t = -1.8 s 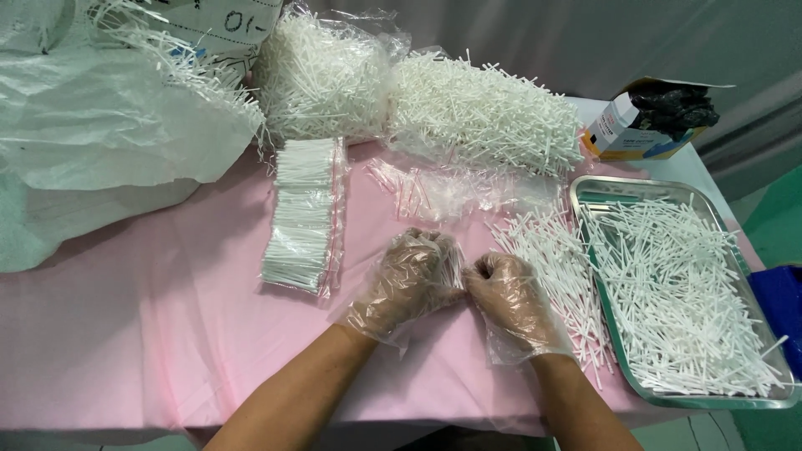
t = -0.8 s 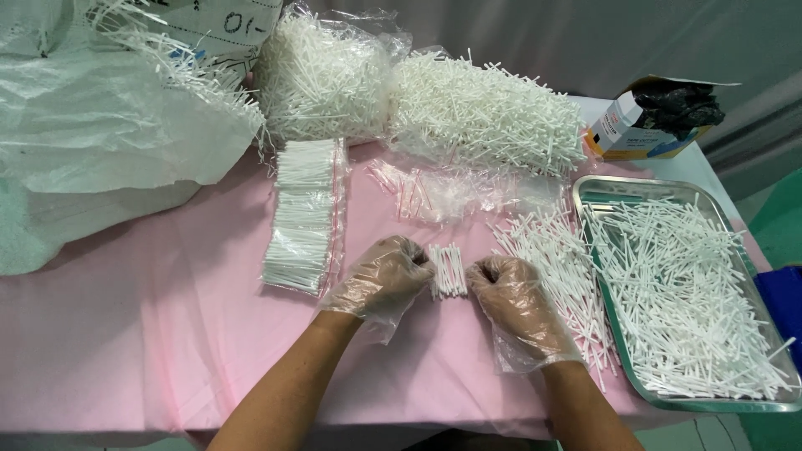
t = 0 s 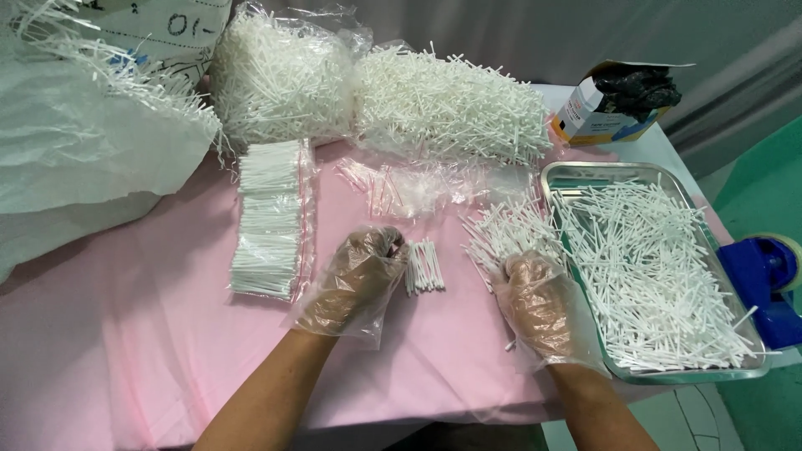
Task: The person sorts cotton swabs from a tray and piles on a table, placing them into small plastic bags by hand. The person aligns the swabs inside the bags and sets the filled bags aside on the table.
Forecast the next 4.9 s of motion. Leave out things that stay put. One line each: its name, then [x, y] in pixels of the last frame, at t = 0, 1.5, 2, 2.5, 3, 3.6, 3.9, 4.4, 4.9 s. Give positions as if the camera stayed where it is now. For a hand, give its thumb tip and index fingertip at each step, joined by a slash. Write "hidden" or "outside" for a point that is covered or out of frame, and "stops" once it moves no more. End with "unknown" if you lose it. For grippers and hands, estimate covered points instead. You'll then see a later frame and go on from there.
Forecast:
left hand: [387, 271]/[391, 273] [362, 265]/[372, 270] [356, 266]/[372, 271] [381, 231]/[407, 230] [368, 256]/[395, 262] [362, 259]/[378, 259] [368, 269]/[399, 238] [363, 255]/[391, 241] [368, 245]/[389, 241]
right hand: [503, 273]/[518, 290] [492, 275]/[506, 301] [436, 260]/[442, 283] [425, 254]/[441, 267] [448, 271]/[449, 276] [479, 278]/[496, 276] [489, 262]/[501, 268] [432, 257]/[437, 273] [471, 289]/[481, 294]

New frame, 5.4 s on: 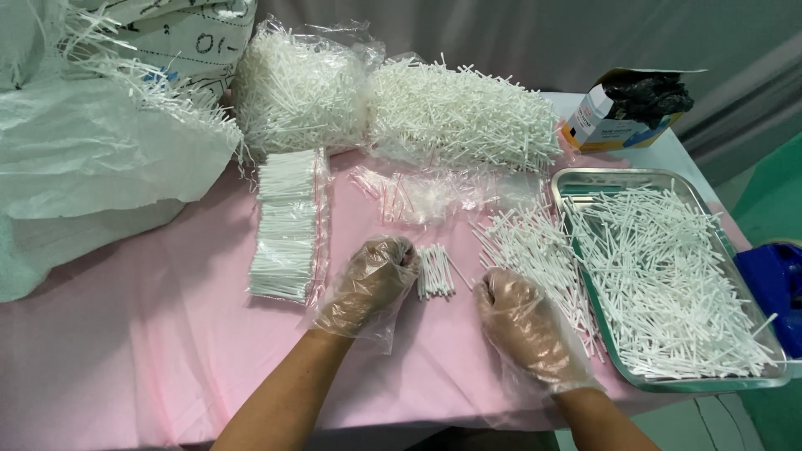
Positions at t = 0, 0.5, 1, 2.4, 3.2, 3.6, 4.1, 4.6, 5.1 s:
small bundle of white cotton swabs: [435, 271] [435, 271] [423, 272] [440, 227] stops
small clear zip bag with red strip: hidden hidden hidden hidden hidden [422, 169] [424, 182] [427, 180] [404, 217]
left hand: [381, 241]/[400, 232] [368, 269]/[392, 276] [388, 273]/[405, 276] [394, 267]/[402, 261] [412, 227]/[412, 235] [378, 242]/[383, 217] [378, 241]/[386, 222] [411, 215]/[405, 196] [387, 256]/[391, 246]
right hand: [473, 288]/[479, 295] [466, 283]/[458, 283] [438, 285]/[441, 272] [456, 256]/[449, 244] [461, 241]/[456, 237] [408, 196]/[427, 152] [419, 194]/[426, 162] [447, 167]/[453, 162] [420, 229]/[420, 201]

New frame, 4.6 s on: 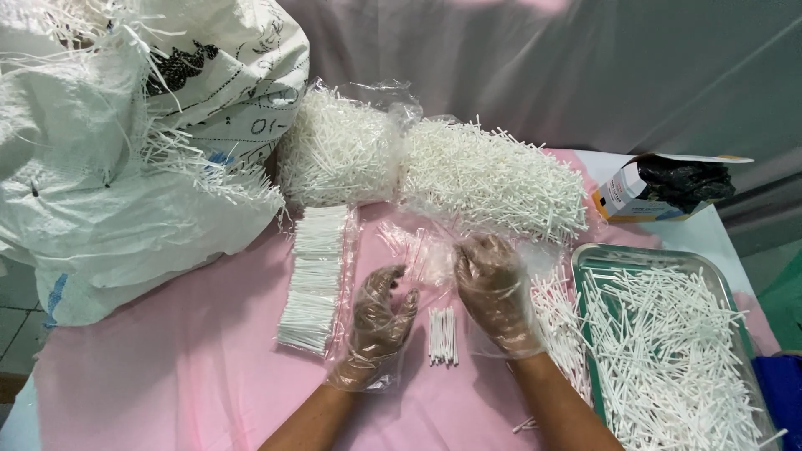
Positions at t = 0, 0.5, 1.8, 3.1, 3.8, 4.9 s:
small clear zip bag with red strip: [437, 263] [413, 290] [428, 299] [422, 308] [414, 299] [383, 289]
left hand: [419, 294]/[416, 273] [396, 313]/[402, 303] [420, 329]/[432, 306] [439, 329]/[444, 296] [395, 291]/[427, 285] [393, 336]/[385, 289]
right hand: [457, 253]/[463, 248] [422, 324]/[424, 297] [428, 286]/[433, 305] [444, 303]/[435, 306] [498, 274]/[497, 269] [437, 344]/[466, 328]

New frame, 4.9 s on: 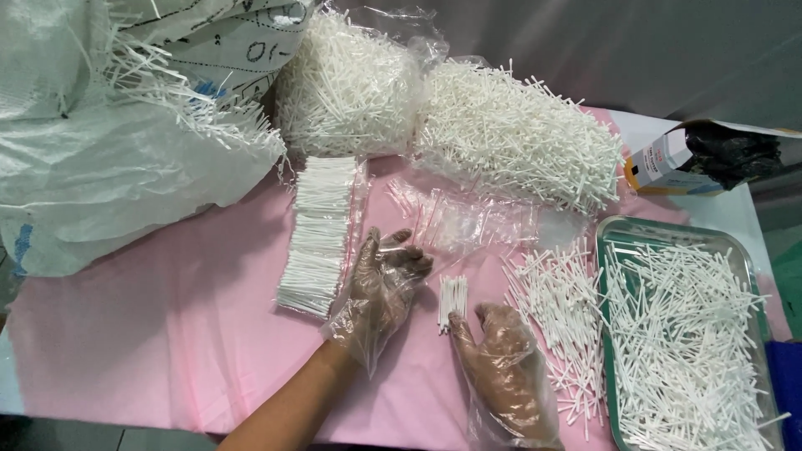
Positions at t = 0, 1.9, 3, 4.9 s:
small bundle of white cotton swabs: [452, 302] [428, 300] [418, 285] [409, 275]
left hand: [408, 317]/[404, 267] [394, 267]/[426, 238] [403, 263]/[422, 253] [363, 317]/[411, 246]
right hand: [453, 325]/[484, 309] [442, 316]/[429, 327] [432, 307]/[436, 294] unknown

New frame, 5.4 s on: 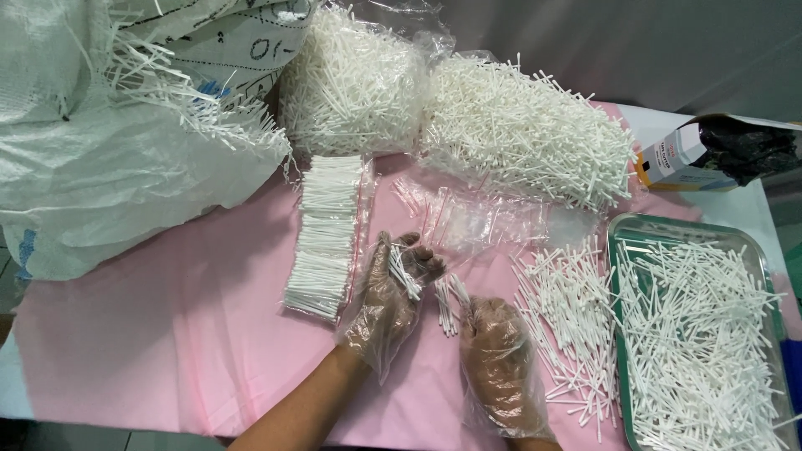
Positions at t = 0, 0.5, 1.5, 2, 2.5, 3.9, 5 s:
small bundle of white cotton swabs: [403, 272] [404, 276] [418, 286] [423, 286] [444, 288] [449, 292] [432, 275]
small clear zip bag with red strip: [407, 267] [408, 271] [418, 276] [420, 278] [441, 285] [446, 288] [436, 270]
left hand: [375, 278]/[412, 242] [404, 300]/[394, 243] [379, 291]/[424, 249] [395, 285]/[406, 270] [413, 302]/[422, 295] [480, 311]/[457, 254] [464, 289]/[445, 243]
right hand: [470, 341]/[471, 355] [470, 315]/[465, 301] [448, 333]/[435, 327] [446, 310]/[430, 319] [455, 300]/[435, 296] [489, 292]/[479, 279] [476, 308]/[479, 312]

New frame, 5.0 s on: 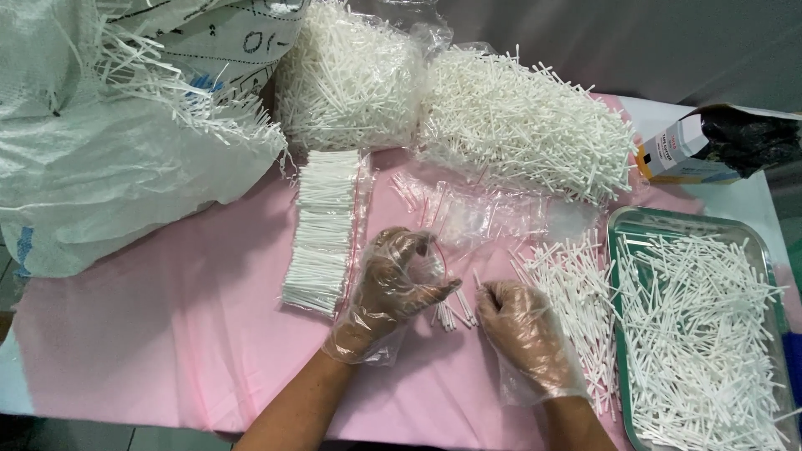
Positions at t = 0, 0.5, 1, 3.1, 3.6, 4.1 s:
small bundle of white cotton swabs: [424, 271] [436, 275] [436, 278] [457, 287] [449, 274] [437, 272]
small clear zip bag with red strip: [427, 266] [440, 270] [440, 274] [452, 282] [442, 273] [436, 267]
left hand: [456, 284]/[436, 238] [478, 327]/[451, 254] [470, 308]/[444, 244] [432, 299]/[452, 263] [470, 292]/[445, 256] [392, 279]/[403, 267]
right hand: [471, 304]/[474, 308] [509, 351]/[511, 348] [480, 313]/[479, 311] [479, 281]/[473, 259] [489, 281]/[480, 270] [468, 369]/[487, 367]

